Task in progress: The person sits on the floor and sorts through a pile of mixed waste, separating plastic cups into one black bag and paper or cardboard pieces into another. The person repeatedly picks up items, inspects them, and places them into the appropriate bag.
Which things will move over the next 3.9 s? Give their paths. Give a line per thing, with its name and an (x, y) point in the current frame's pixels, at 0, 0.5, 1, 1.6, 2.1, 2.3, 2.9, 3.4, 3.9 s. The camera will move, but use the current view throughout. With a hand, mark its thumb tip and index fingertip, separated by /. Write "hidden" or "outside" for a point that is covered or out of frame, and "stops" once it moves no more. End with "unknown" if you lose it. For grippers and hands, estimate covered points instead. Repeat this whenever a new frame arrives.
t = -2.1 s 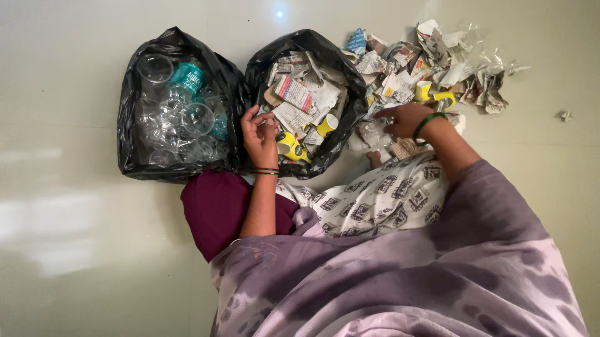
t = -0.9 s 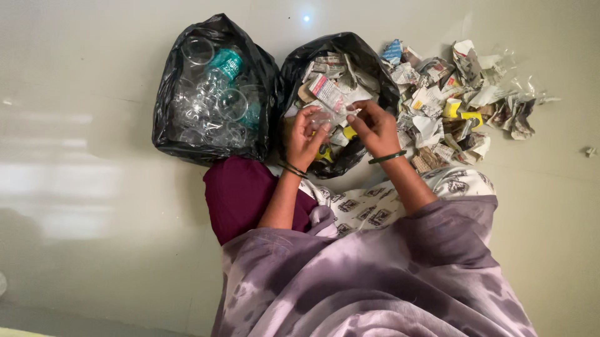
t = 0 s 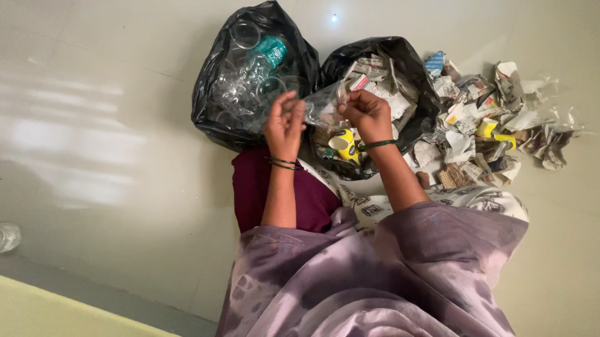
clear plastic cup: (323, 105) (271, 98) (245, 107) (247, 111) (260, 110) stops
newspaper scrap with red print: hidden hidden hidden hidden hidden hidden (438, 132) (398, 130) (373, 125)
left hand: (301, 103)/(295, 92) (231, 118)/(212, 105) (224, 128)/(195, 104) (231, 124)/(205, 98) (234, 108)/(216, 93) (279, 103)/(267, 84) (345, 118)/(349, 98) (378, 141)/(381, 124) (367, 132)/(365, 132)
right hand: (343, 108)/(343, 101) (289, 100)/(289, 92) (255, 112)/(248, 110) (260, 124)/(241, 101) (376, 102)/(367, 82) (462, 106)/(459, 94) (432, 139)/(429, 129) (416, 130)/(409, 122) (385, 136)/(386, 128)

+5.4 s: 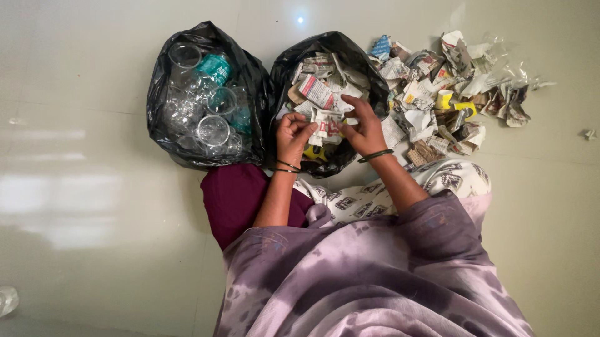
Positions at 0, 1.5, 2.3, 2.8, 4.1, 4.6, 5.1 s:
newspaper scrap with red print: (326, 127) (326, 131) (325, 129) (324, 129) (316, 114) stops
left hand: (315, 126)/(304, 118) (319, 129)/(313, 117) (310, 125)/(308, 115) (312, 124)/(312, 117) (272, 128)/(260, 104) (272, 125)/(267, 100) (266, 120)/(266, 96)
right hand: (340, 125)/(342, 99) (337, 129)/(335, 114) (343, 124)/(333, 113) (334, 126)/(332, 117) (300, 140)/(303, 119) (383, 86)/(381, 71) (510, 78)/(541, 37)

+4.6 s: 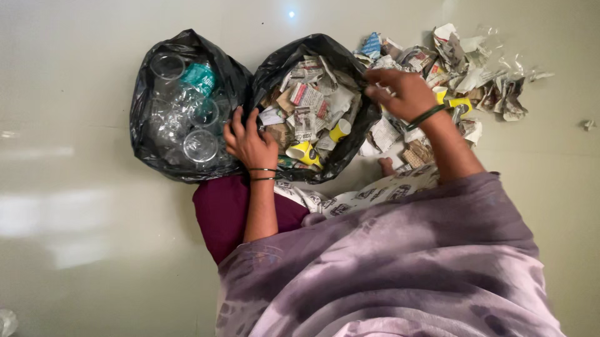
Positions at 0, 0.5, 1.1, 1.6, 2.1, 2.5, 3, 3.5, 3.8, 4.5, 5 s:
clear plastic cup: (490, 50) (490, 50) (486, 48) (471, 65) (440, 71) (367, 99) (322, 142) (320, 143) (319, 143) (313, 139) (310, 136)
left hand: (262, 134)/(255, 111) (255, 130)/(253, 107) (255, 129)/(253, 104) (256, 132)/(254, 108) (264, 133)/(260, 111) (309, 129)/(293, 106) (329, 153)/(318, 118) (309, 136)/(320, 127) (299, 137)/(317, 127) (308, 142)/(307, 126) (301, 137)/(298, 130)
right hand: (369, 91)/(367, 77) (498, 75)/(526, 34) (499, 76)/(496, 42) (463, 89)/(472, 76) (422, 94)/(434, 81) (373, 114)/(373, 111) (342, 137)/(330, 137) (330, 157)/(315, 157) (323, 166)/(314, 144) (331, 144)/(326, 146) (329, 147)/(334, 117)

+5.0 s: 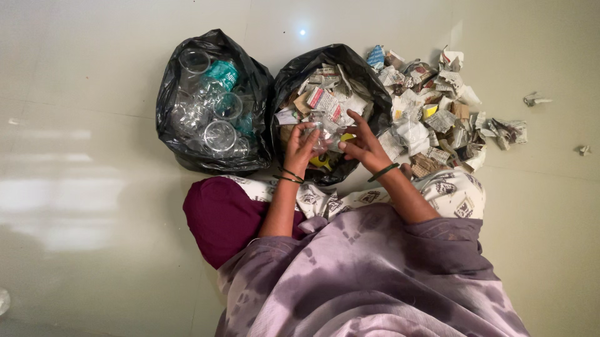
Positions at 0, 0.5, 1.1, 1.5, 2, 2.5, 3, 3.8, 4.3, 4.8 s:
clear plastic cup: (326, 132) (346, 118) (290, 121) (284, 116) (285, 116) (285, 116) (285, 116) (285, 116) (288, 106) (267, 102)
yellow paper cup: (430, 111) (430, 111) (430, 111) (430, 111) (430, 111) (430, 111) (430, 111) (414, 100) (402, 91) (343, 119)
left hand: (316, 132)/(313, 126) (289, 132)/(284, 124) (272, 134)/(268, 114) (274, 136)/(271, 111) (273, 129)/(270, 114) (297, 130)/(305, 119) (297, 129)/(304, 119) (273, 128)/(266, 110) (291, 126)/(293, 120) (272, 124)/(272, 118)
right hand: (344, 144)/(350, 116) (353, 131)/(352, 132) (304, 128)/(304, 130) (294, 120)/(296, 117) (333, 131)/(329, 118) (499, 115)/(503, 103) (464, 130)/(461, 124) (428, 120)/(430, 117) (414, 102)/(410, 99) (358, 126)/(353, 125)

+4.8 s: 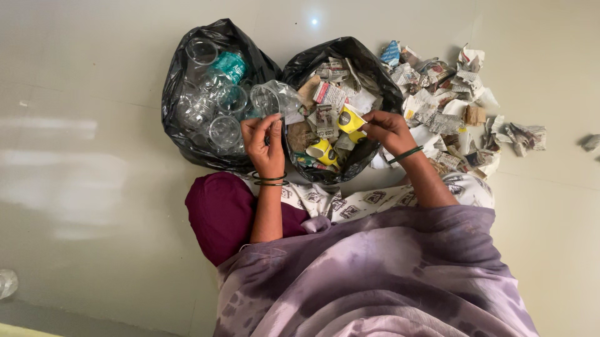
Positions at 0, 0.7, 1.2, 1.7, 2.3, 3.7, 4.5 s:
clear plastic cup: (274, 100) (317, 127) (304, 119) (225, 126) (205, 134) (221, 133) (221, 133)
yellow paper cup: (351, 119) (345, 141) stops
left hand: (279, 123)/(278, 117) (302, 138)/(307, 137) (236, 129)/(219, 112) (208, 148)/(179, 131) (194, 151)/(169, 124) (262, 127)/(264, 112) (291, 127)/(295, 114)
right hand: (366, 127)/(360, 126) (333, 157)/(343, 96) (317, 118)/(315, 122) (246, 125)/(238, 123) (228, 153)/(211, 128) (454, 109)/(451, 95) (411, 126)/(407, 111)

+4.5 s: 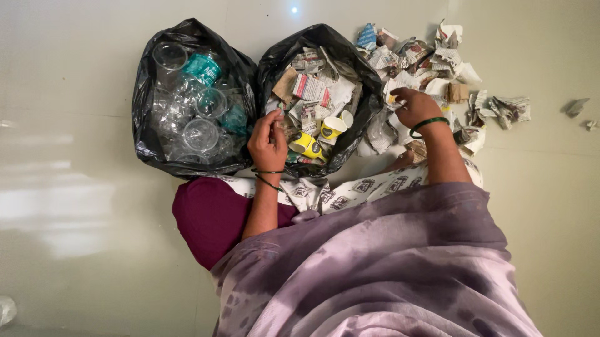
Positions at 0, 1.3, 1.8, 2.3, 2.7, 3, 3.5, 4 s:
crumpled clear plastic cup: (380, 129) (313, 126) (316, 121) (309, 118) (308, 120) (313, 122) (308, 125) (291, 122)
left hand: (275, 123)/(276, 109) (296, 122)/(302, 121) (308, 138)/(300, 122) (301, 132)/(292, 115) (290, 122)/(293, 113) (305, 129)/(300, 111) (297, 126)/(293, 111) (276, 120)/(271, 107)
right hand: (398, 110)/(394, 95) (332, 132)/(324, 128) (334, 133)/(324, 123) (324, 132)/(318, 128) (325, 132)/(322, 122) (324, 131)/(326, 132) (324, 131)/(321, 123) (308, 123)/(309, 123)

